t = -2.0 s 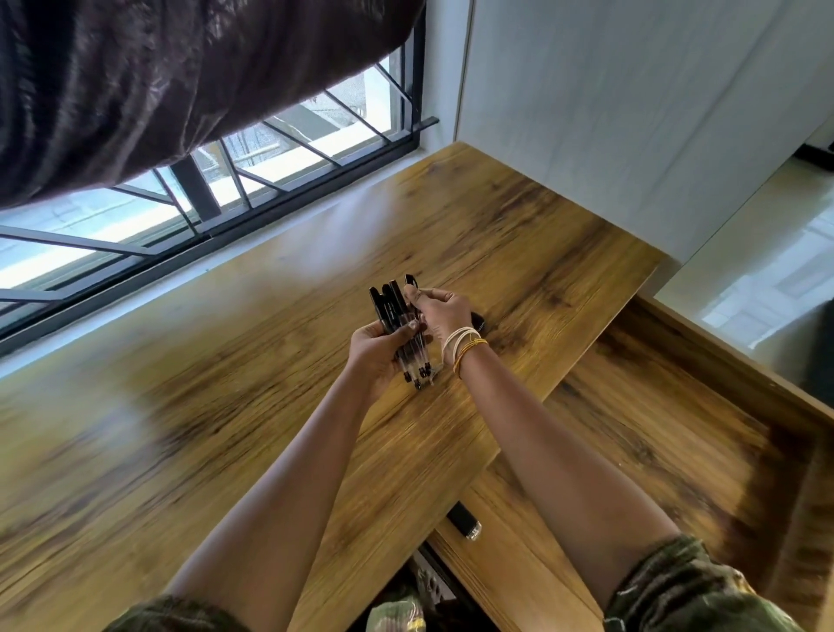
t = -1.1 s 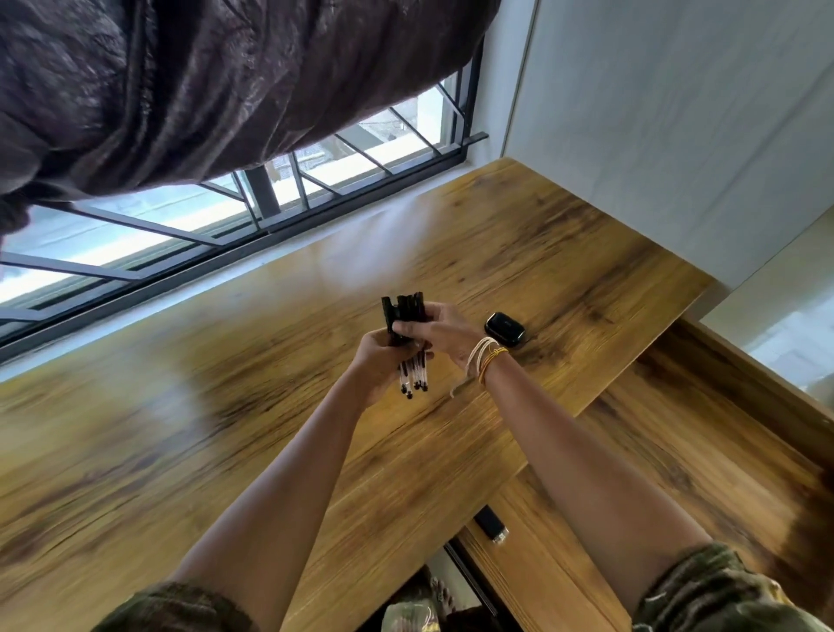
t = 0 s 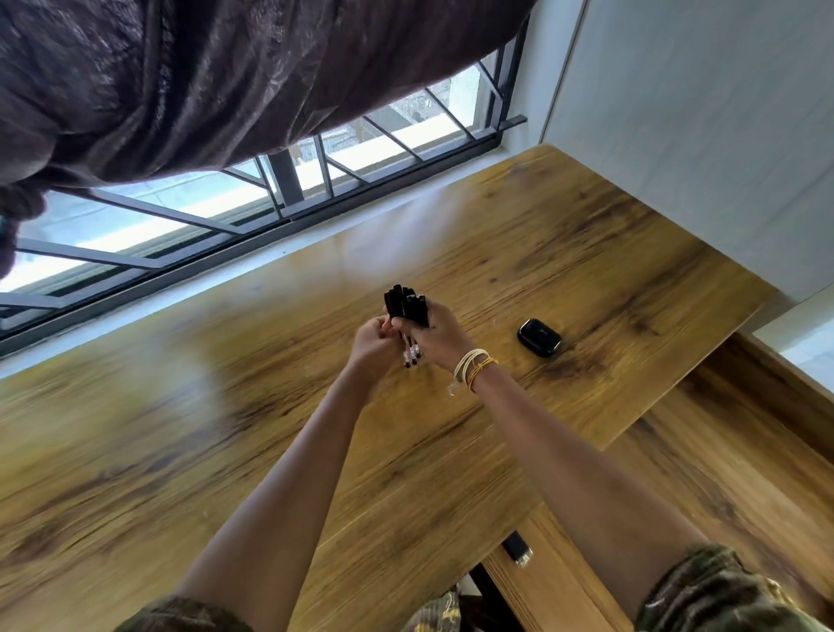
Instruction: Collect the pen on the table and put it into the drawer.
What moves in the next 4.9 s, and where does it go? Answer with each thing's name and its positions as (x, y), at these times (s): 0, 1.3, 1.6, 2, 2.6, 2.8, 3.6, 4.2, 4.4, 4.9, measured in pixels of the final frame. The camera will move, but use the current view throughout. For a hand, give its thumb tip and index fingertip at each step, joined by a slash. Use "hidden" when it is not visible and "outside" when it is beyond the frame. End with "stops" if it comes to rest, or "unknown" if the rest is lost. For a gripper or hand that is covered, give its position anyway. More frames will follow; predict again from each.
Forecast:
bunch of black-capped pens: (408, 323) (415, 402) (421, 449) (439, 495) (594, 603) outside outside outside stops
left hand: (408, 343)/(413, 325) (422, 364)/(425, 350) (425, 410)/(428, 388) (427, 452)/(427, 435) (578, 552)/(578, 536) (612, 585)/(610, 566) outside outside/(489, 596) stops
right hand: (394, 322)/(393, 311) (402, 417)/(385, 418) (404, 466)/(386, 469) (433, 536)/(421, 516) outside outside outside outside outside outside

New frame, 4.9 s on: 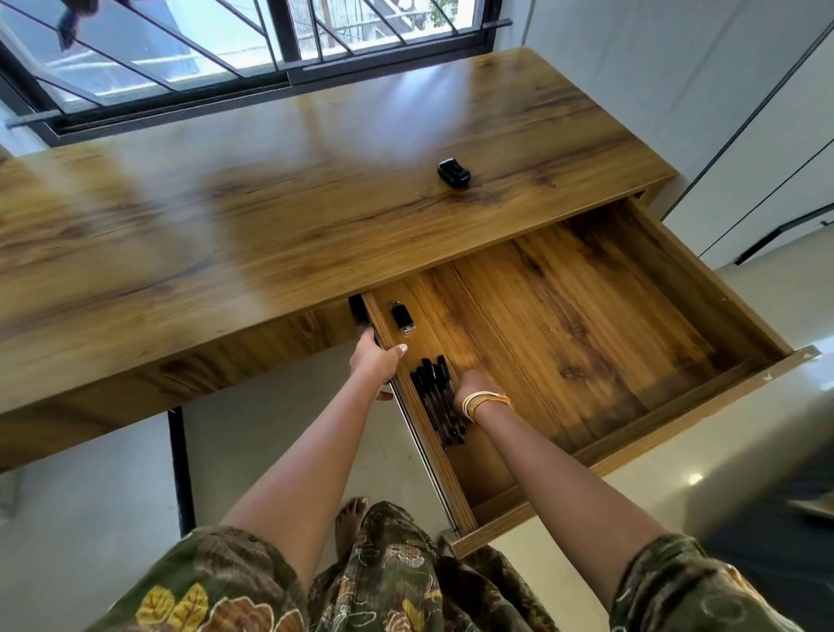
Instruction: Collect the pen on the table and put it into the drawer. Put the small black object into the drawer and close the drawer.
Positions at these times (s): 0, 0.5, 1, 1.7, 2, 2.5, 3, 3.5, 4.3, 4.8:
small black earbud case: (453, 173) (453, 173) (453, 173) (453, 173) (453, 171) (458, 200) (471, 298) (456, 300) stops
left hand: (402, 348)/(366, 329) (395, 312)/(379, 293) (380, 205)/(373, 197) (397, 199)/(390, 184) (397, 198)/(391, 184) (402, 207)/(398, 196) (433, 250)/(425, 216) (435, 264)/(427, 220) (428, 269)/(424, 230) (492, 365)/(472, 334)
right hand: (465, 394)/(463, 393) (454, 343)/(460, 341) (421, 231)/(423, 236) (434, 178)/(476, 158) (437, 174)/(467, 171) (439, 198)/(470, 205) (455, 301)/(484, 299) (442, 305)/(476, 301) (469, 352)/(492, 313) (558, 411)/(561, 389)

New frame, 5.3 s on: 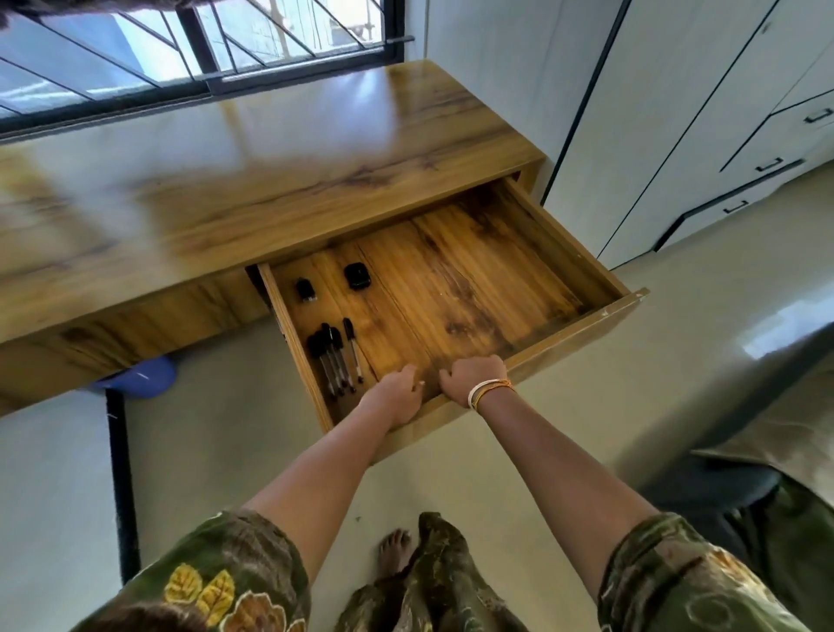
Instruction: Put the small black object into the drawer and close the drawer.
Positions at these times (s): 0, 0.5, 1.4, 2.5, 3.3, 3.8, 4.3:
wooden desk drawer: (440, 297) (451, 307) (460, 302) (413, 248) (396, 230) (391, 234) (386, 234)
left hand: (420, 383)/(413, 371) (455, 405)/(440, 397) (443, 401)/(422, 421) (386, 312)/(368, 332) (351, 219)/(337, 258) (340, 227)/(336, 247) (342, 223)/(338, 240)
right hand: (442, 365)/(459, 377) (494, 412)/(479, 391) (517, 359)/(511, 356) (459, 284)/(458, 287) (418, 230)/(420, 236) (409, 189)/(414, 212) (407, 190)/(414, 214)

